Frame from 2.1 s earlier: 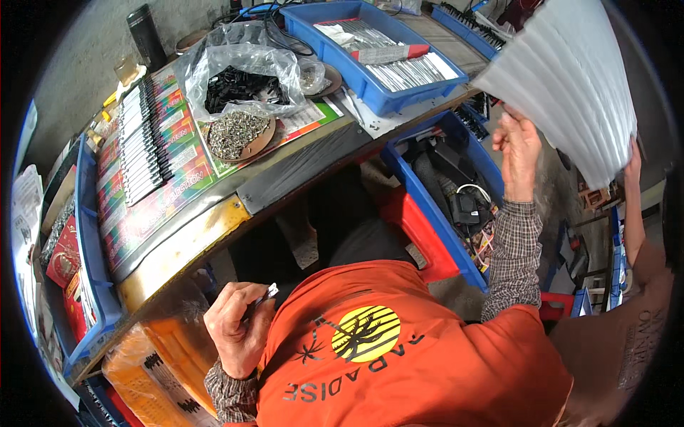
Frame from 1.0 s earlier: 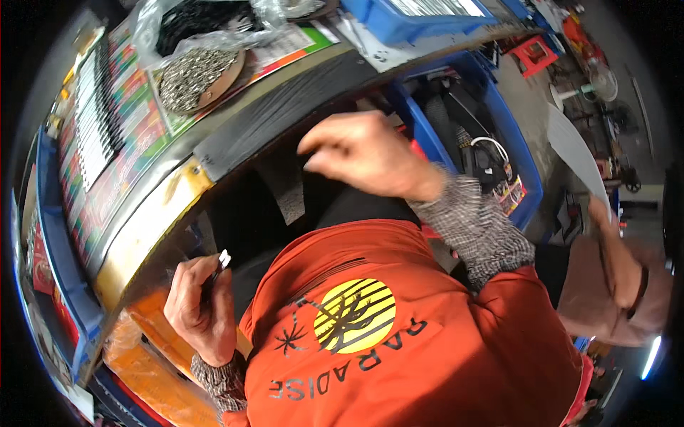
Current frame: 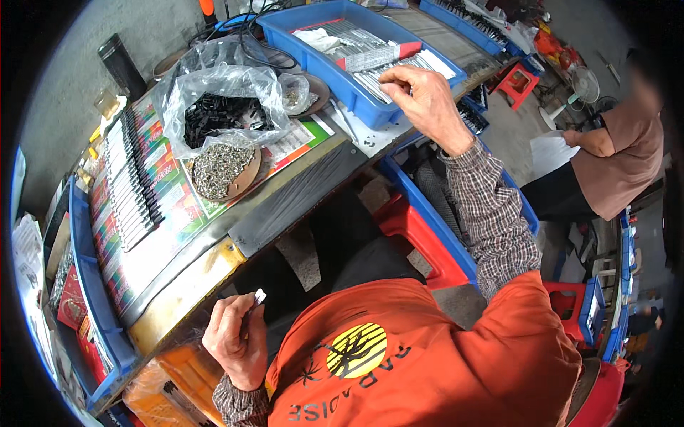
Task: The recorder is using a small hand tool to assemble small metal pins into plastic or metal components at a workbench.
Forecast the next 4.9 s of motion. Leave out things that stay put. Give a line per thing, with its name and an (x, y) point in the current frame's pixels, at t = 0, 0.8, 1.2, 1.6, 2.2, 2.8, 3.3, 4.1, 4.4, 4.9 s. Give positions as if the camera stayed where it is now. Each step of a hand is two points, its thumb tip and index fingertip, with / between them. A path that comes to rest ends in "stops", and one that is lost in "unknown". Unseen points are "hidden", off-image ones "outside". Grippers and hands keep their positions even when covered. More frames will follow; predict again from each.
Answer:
silver metal strip: (258, 299) (250, 286) (241, 278) (237, 276) (232, 278) (228, 282) (237, 283) (247, 285) (253, 285) (258, 286)
black plastic end piece: hidden hidden hidden hidden hidden hidden hidden hidden (268, 202) (274, 216)
left hand: (252, 310)/(250, 303) (249, 294)/(243, 285) (237, 289)/(232, 281) (234, 287)/(230, 278) (228, 288)/(224, 280) (227, 294)/(225, 285) (232, 296)/(231, 286) (243, 297)/(241, 289) (247, 298)/(247, 289) (254, 295)/(253, 290)
right hand: (381, 89)/(379, 82) (259, 176)/(252, 161) (251, 200)/(239, 183) (250, 185)/(240, 169) (257, 120)/(258, 120) (245, 123)/(250, 121) (236, 133)/(243, 132) (270, 181)/(263, 170) (277, 211)/(271, 198) (284, 231)/(276, 214)

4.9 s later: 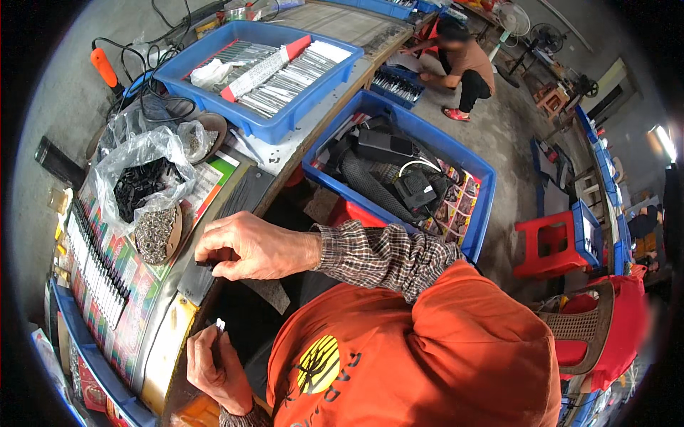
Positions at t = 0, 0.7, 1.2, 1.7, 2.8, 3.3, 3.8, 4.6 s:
silver metal strip: (219, 327) (224, 325) (229, 324) (234, 323) (232, 317) (234, 317) (238, 315) (242, 316)
black plastic end piece: (205, 263) (219, 274) (232, 288) (234, 292) (235, 287) (238, 287) (239, 286) (244, 290)
left hand: (219, 336)/(215, 332) (224, 335)/(219, 331) (229, 334)/(224, 326) (234, 332)/(229, 325) (233, 328)/(229, 320) (233, 327)/(230, 319) (237, 327)/(233, 319) (240, 326)/(238, 318)
right hand: (218, 273)/(206, 259) (228, 284)/(219, 270) (239, 296)/(234, 285) (244, 303)/(234, 294) (244, 300)/(237, 289) (247, 299)/(239, 288) (248, 299)/(242, 288) (251, 304)/(245, 292)

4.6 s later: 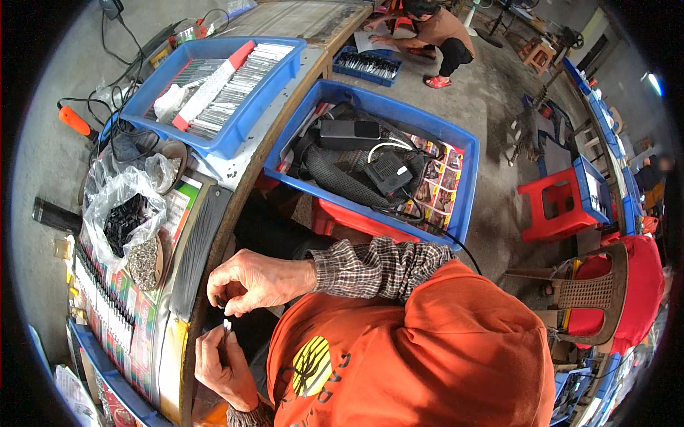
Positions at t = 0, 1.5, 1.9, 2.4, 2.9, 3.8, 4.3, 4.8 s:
silver metal strip: (226, 327) (229, 326) (233, 328) (244, 324) (241, 320) (257, 321) (261, 321) (265, 321)
black plastic end piece: (221, 303) (226, 307) (226, 312) (239, 301) (242, 306) (257, 310) (263, 310) (266, 312)
left hand: (226, 336)/(222, 330) (229, 337)/(226, 330) (231, 336)/(228, 329) (246, 333)/(237, 326) (244, 331)/(235, 325) (261, 330)/(251, 325) (262, 328)/(255, 325) (267, 330)/(260, 327)
right hand: (230, 316)/(222, 305) (232, 314)/(226, 306) (234, 320)/(224, 314) (242, 308)/(229, 299) (244, 314)/(234, 308) (260, 319)/(251, 314) (264, 319)/(256, 313) (266, 322)/(262, 318)

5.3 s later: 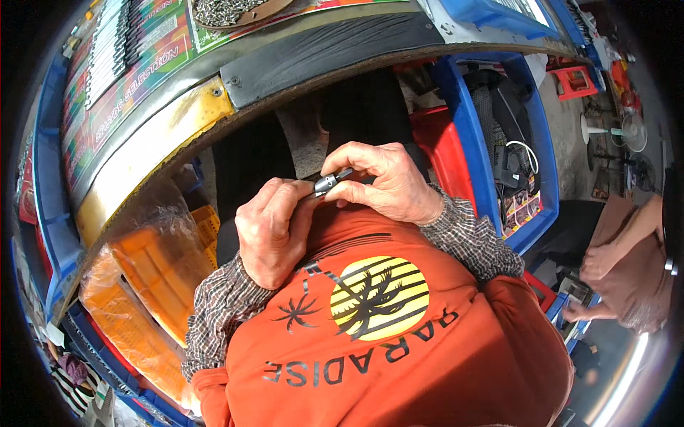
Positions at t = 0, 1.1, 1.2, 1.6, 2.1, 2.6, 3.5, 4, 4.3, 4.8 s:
silver metal strip: (321, 188) (317, 192) (318, 194) (317, 193) (315, 194) (317, 192) (311, 183) (285, 161) (257, 154) (240, 155)
black plastic end piece: (338, 177) (334, 186) (335, 186) (334, 185) (331, 186) (332, 186) (326, 178) (305, 152) (275, 143) (256, 142)
left hand: (307, 197)/(307, 188) (308, 201)/(306, 194) (309, 204)/(308, 195) (307, 200)/(305, 193) (308, 203)/(306, 192) (308, 200)/(305, 191) (305, 194)/(302, 182) (276, 171)/(271, 159) (251, 171)/(243, 154) (234, 167)/(227, 155)
right hand: (329, 188)/(326, 173) (327, 195)/(324, 187) (326, 195)/(325, 187) (326, 193)/(324, 187) (321, 196)/(320, 189) (324, 194)/(321, 185) (320, 187)/(315, 177) (328, 91)/(327, 70) (300, 36)/(294, 12) (263, 36)/(269, 13)

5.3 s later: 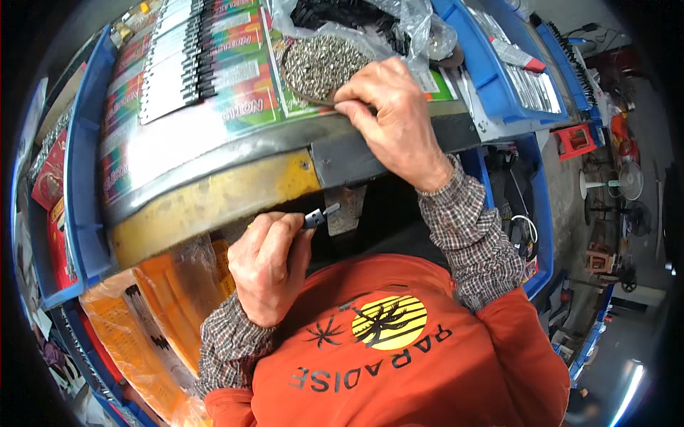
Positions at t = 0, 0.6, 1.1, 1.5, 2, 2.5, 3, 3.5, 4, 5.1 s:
small metal pin: hidden (356, 118) (355, 126) (359, 112) (361, 113) (364, 117) (359, 112) (369, 106) (327, 205) hidden
left hand: (300, 231)/(299, 220) (311, 241)/(309, 230) (306, 236)/(305, 233) (305, 234)/(302, 229) (308, 230)/(304, 224) (308, 223)/(304, 214) (304, 225)/(301, 215) (303, 223)/(300, 212) (311, 226)/(308, 217) (318, 240)/(319, 226)
right hand: (345, 103)/(347, 98) (368, 123)/(364, 116) (370, 129)/(367, 123) (373, 115)/(370, 106) (373, 115)/(371, 111) (373, 117)/(371, 113) (368, 118)/(365, 108) (372, 110)/(370, 100) (333, 205)/(338, 194) (336, 241)/(335, 220)

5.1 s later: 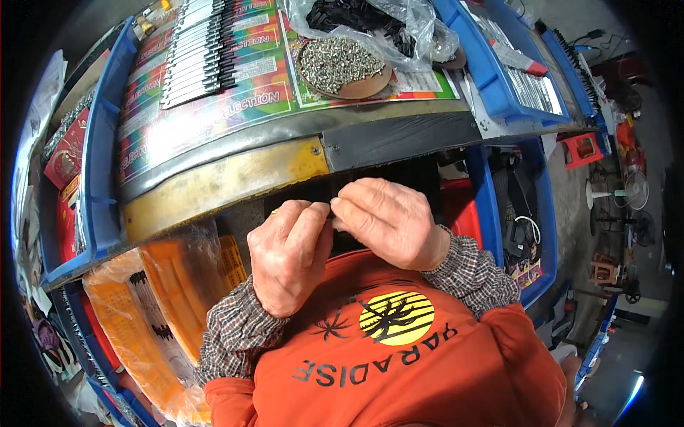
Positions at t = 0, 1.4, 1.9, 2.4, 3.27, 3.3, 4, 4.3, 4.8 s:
silver metal strip: hidden (312, 194) (311, 197) (312, 199) (319, 207) (319, 208) (323, 212) stops
left hand: (325, 223)/(327, 208) (304, 208)/(301, 194) (303, 212)/(300, 199) (304, 214)/(302, 199) (313, 220)/(308, 208) (314, 221)/(310, 209) (317, 221)/(317, 210) stops
right hand: (342, 225)/(342, 202) (342, 105)/(342, 91) (342, 105)/(344, 89) (341, 105)/(346, 92) (339, 190)/(342, 180) (337, 200)/(341, 189) (340, 213)/(343, 205) (342, 212)/(347, 200) (345, 216)/(338, 198)

